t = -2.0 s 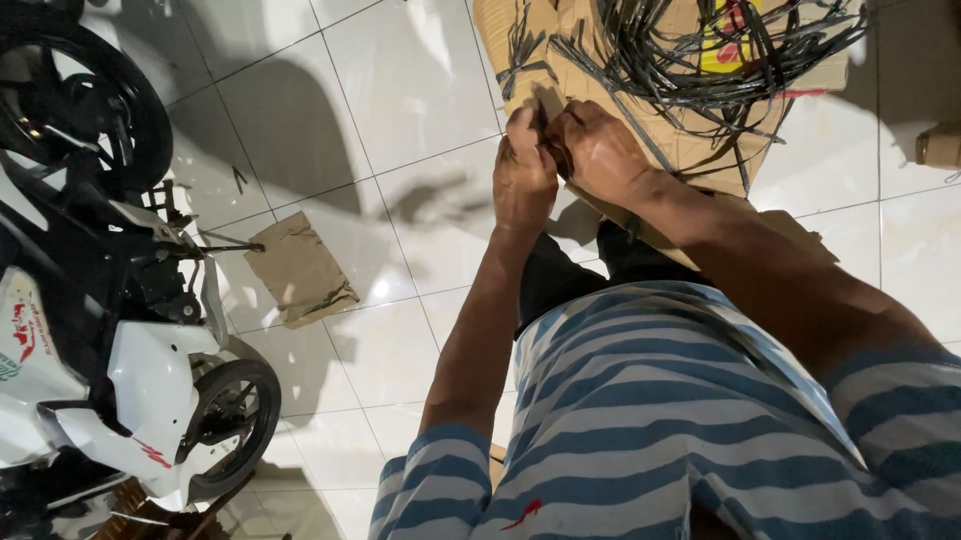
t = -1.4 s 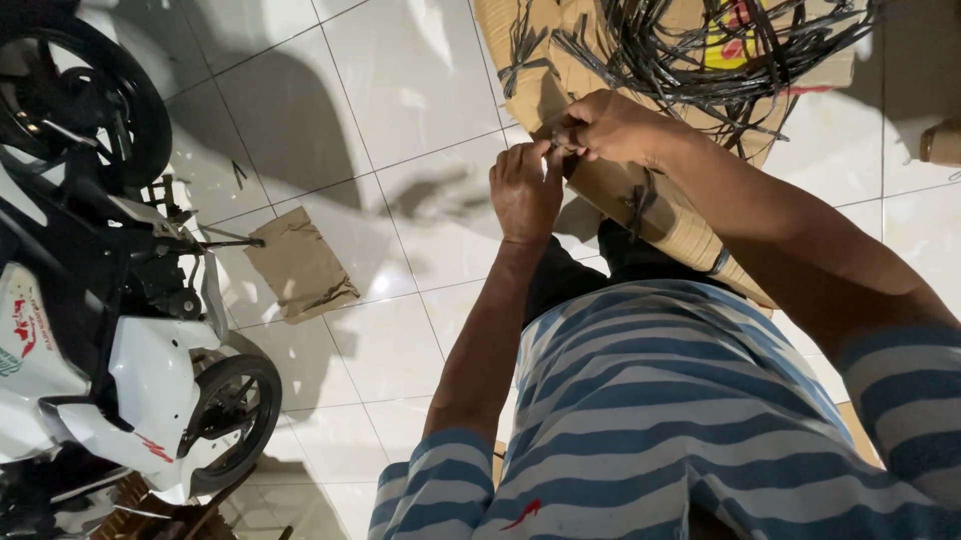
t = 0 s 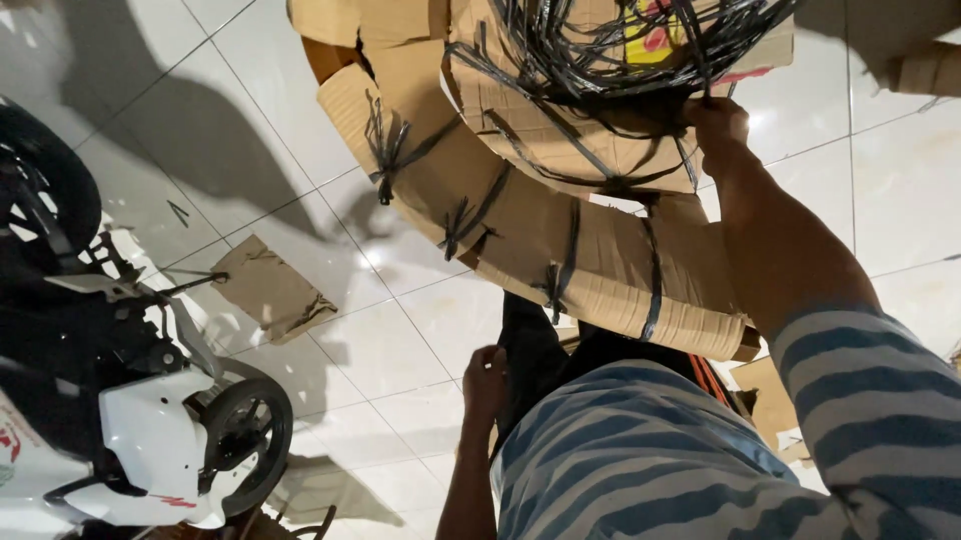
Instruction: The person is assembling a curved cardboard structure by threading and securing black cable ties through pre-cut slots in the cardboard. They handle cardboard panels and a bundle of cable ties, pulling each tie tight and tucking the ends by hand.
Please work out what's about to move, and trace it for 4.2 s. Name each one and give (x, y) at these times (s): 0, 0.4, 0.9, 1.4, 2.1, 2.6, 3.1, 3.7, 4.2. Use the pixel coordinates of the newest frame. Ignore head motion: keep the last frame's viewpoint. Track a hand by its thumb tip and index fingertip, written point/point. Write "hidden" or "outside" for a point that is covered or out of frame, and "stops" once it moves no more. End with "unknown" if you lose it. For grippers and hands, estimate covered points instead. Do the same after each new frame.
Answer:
black plastic tie strip: (703, 83) (712, 48) (477, 339) (508, 338) (493, 240) (552, 293) (543, 265) (506, 319) (548, 202)
left hand: (500, 354)/(497, 350) (486, 353)/(496, 346) (369, 325)/(398, 324) (343, 379)/(389, 361) (314, 270)/(347, 224) (515, 345)/(532, 328) (422, 365)/(439, 369) (447, 352)/(456, 368) (504, 307)/(504, 308)
right hand: (694, 104)/(690, 108) (709, 92)/(701, 114) (557, 342)/(569, 343) (646, 274)/(638, 270) (653, 210)/(565, 192) (640, 149)/(576, 185) (785, 74)/(777, 88) (538, 308)/(537, 313) (560, 216)/(565, 217)

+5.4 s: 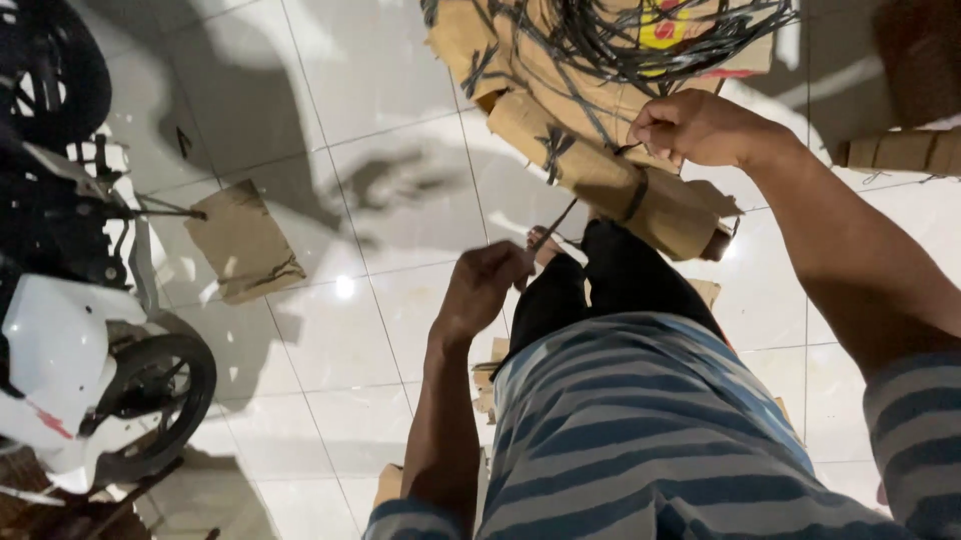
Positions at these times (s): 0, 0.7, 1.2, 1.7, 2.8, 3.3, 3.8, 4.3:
black plastic tie strip: (562, 219) (522, 208) (518, 203) (517, 203) (523, 208) (530, 229) (531, 217) (525, 230)
left hand: (527, 261)/(531, 278) (510, 204)/(516, 192) (514, 217)/(518, 207) (522, 210)/(525, 206) (498, 207)/(494, 194) (539, 235)/(536, 239) (500, 245)/(513, 265) (533, 229)/(531, 215)
right hand: (647, 137)/(635, 148) (533, 202)/(546, 217) (536, 220)/(535, 204) (522, 206)/(520, 190) (545, 215)/(522, 204) (531, 222)/(536, 226) (567, 188)/(581, 189) (526, 232)/(539, 233)

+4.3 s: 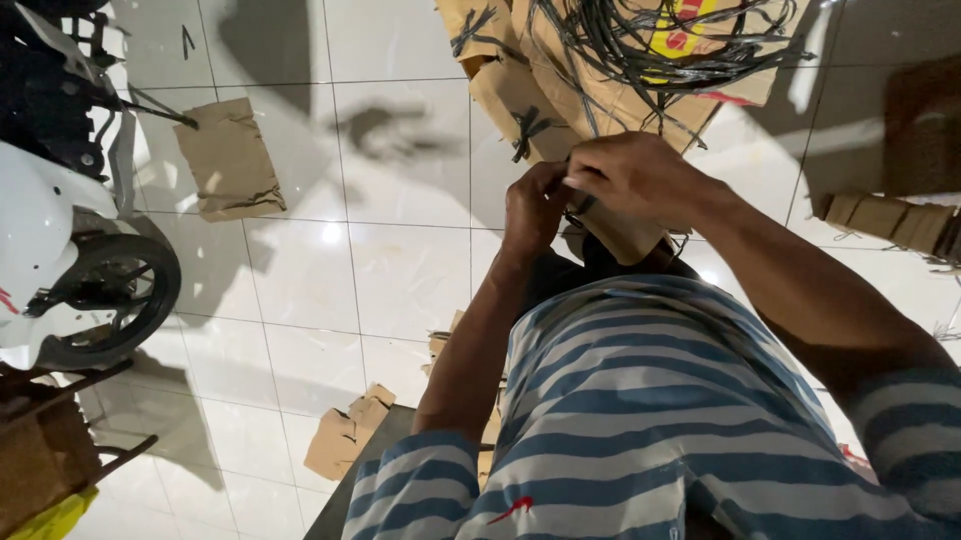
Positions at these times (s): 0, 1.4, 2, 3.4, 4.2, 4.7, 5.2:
black plastic tie strip: (568, 181) (555, 137) (570, 166) (575, 154) (573, 176) (562, 180) (570, 167)
left hand: (571, 186)/(573, 170) (570, 178)/(545, 136) (566, 185)/(549, 140) (571, 184)/(567, 189) (556, 201)/(556, 195) (550, 181)/(546, 166) (548, 152)/(549, 136)
right hand: (573, 180)/(585, 185) (582, 157)/(575, 148) (580, 174)/(585, 168) (594, 176)/(582, 172) (601, 176)/(594, 153) (587, 202)/(586, 177) (574, 166)/(574, 176)

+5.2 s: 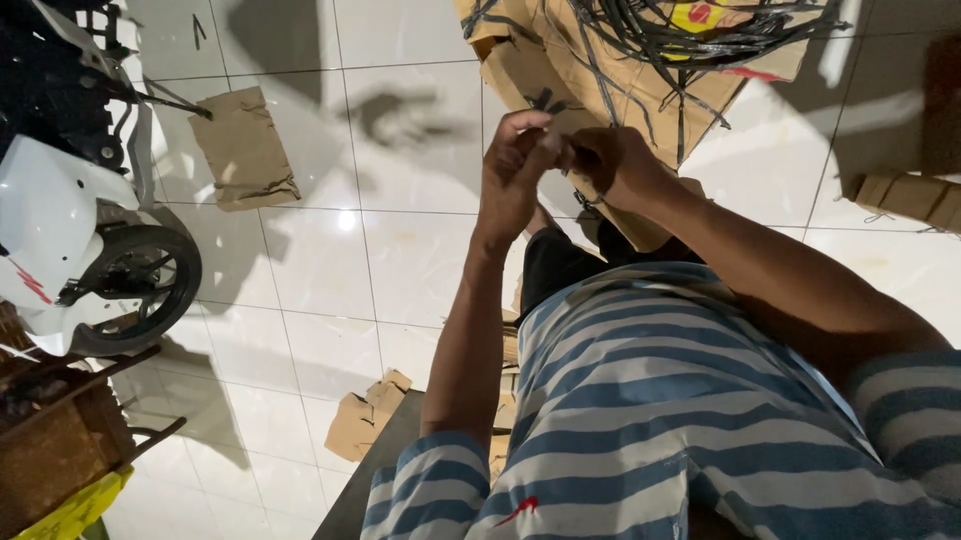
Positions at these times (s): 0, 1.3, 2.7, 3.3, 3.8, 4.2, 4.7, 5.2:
black plastic tie strip: (571, 153) (584, 151) (560, 150) (568, 124) (542, 130) (569, 154) (580, 150) (582, 156)
left hand: (547, 139)/(547, 122) (556, 169)/(559, 181) (575, 161)/(569, 160) (569, 175)/(547, 129) (567, 170)/(549, 126) (562, 169)/(554, 142) (577, 172)/(571, 165) (571, 172)/(567, 174)
right hand: (575, 152)/(576, 163) (594, 127)/(602, 155) (603, 146)/(586, 147) (579, 155)/(584, 149) (576, 167)/(580, 157) (604, 174)/(574, 166) (608, 169)/(581, 167) (596, 172)/(590, 167)

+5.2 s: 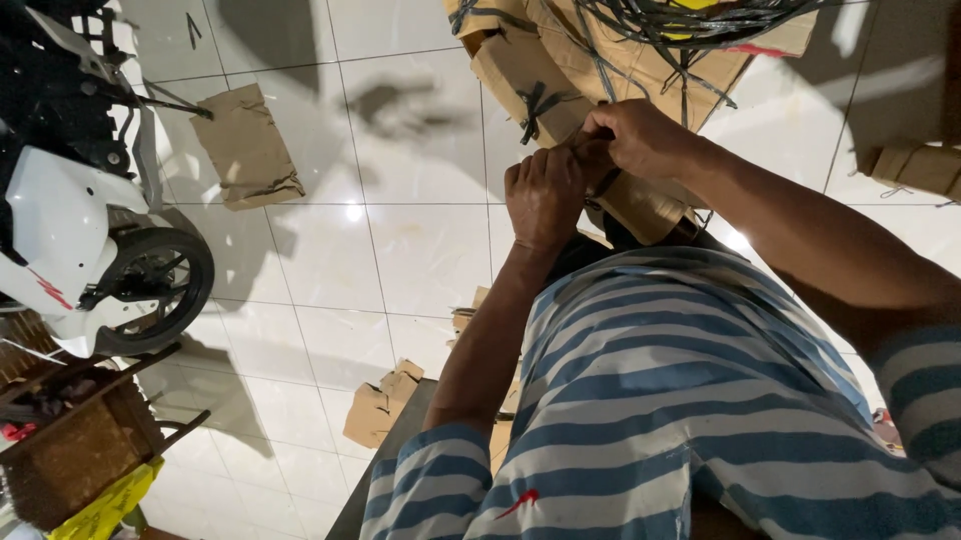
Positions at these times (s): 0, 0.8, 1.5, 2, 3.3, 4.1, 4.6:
black plastic tie strip: (581, 139) (696, 177) stops
black plastic tie strip: hidden hidden (734, 10) (719, 85) (648, 208) (640, 83) (647, 83)
left hand: (568, 160)/(563, 162) (558, 212)/(542, 205) (559, 223)/(558, 225) (670, 150)/(649, 104) (622, 212)/(619, 222) (576, 140)/(579, 131) (578, 141)/(585, 141)
right hand: (594, 158)/(588, 153) (682, 77)/(680, 81) (739, 22)/(735, 5) (792, 17)/outside (688, 203)/(691, 122) (647, 91)/(644, 93) (655, 76)/(661, 89)

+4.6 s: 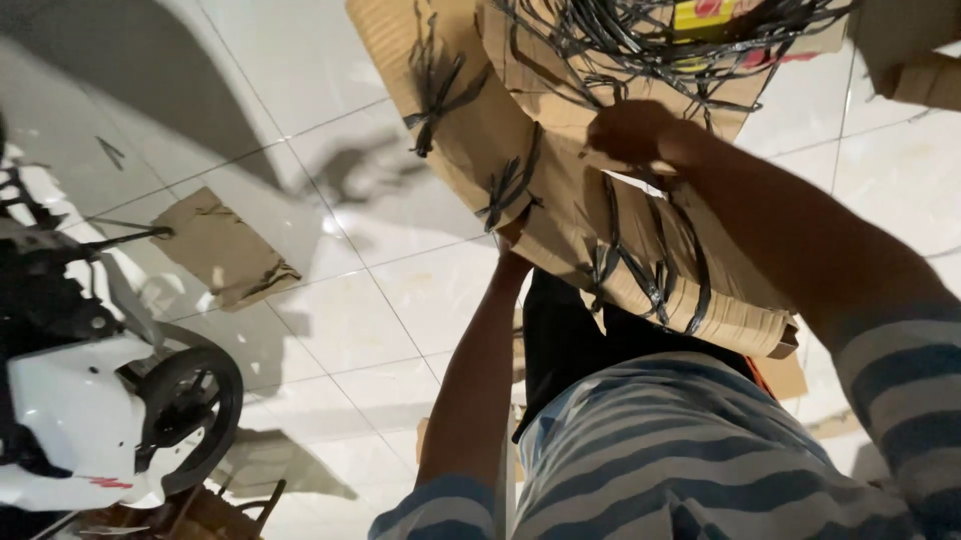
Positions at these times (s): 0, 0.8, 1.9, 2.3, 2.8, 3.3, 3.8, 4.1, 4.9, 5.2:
black plastic tie strip: (586, 150) (550, 288) (589, 223) (583, 253) (575, 238) (565, 231) (559, 235) (563, 247) (575, 234) (607, 241)
left hand: (529, 222)/(536, 219) (507, 352)/(504, 348) (573, 252)/(570, 246) (589, 258)/(588, 241) (570, 240)/(569, 229) (556, 235)/(557, 236) (545, 221)/(542, 213) (545, 244)/(532, 229) (542, 279)/(532, 283) (567, 296)/(566, 295)
right hand: (592, 146)/(603, 152) (669, 216)/(665, 206) (600, 242)/(601, 249) (604, 279)/(600, 264) (616, 257)/(591, 246) (581, 248)/(588, 238) (578, 261)/(576, 251) (596, 247)/(592, 246) (617, 194)/(621, 188) (658, 213)/(668, 201)

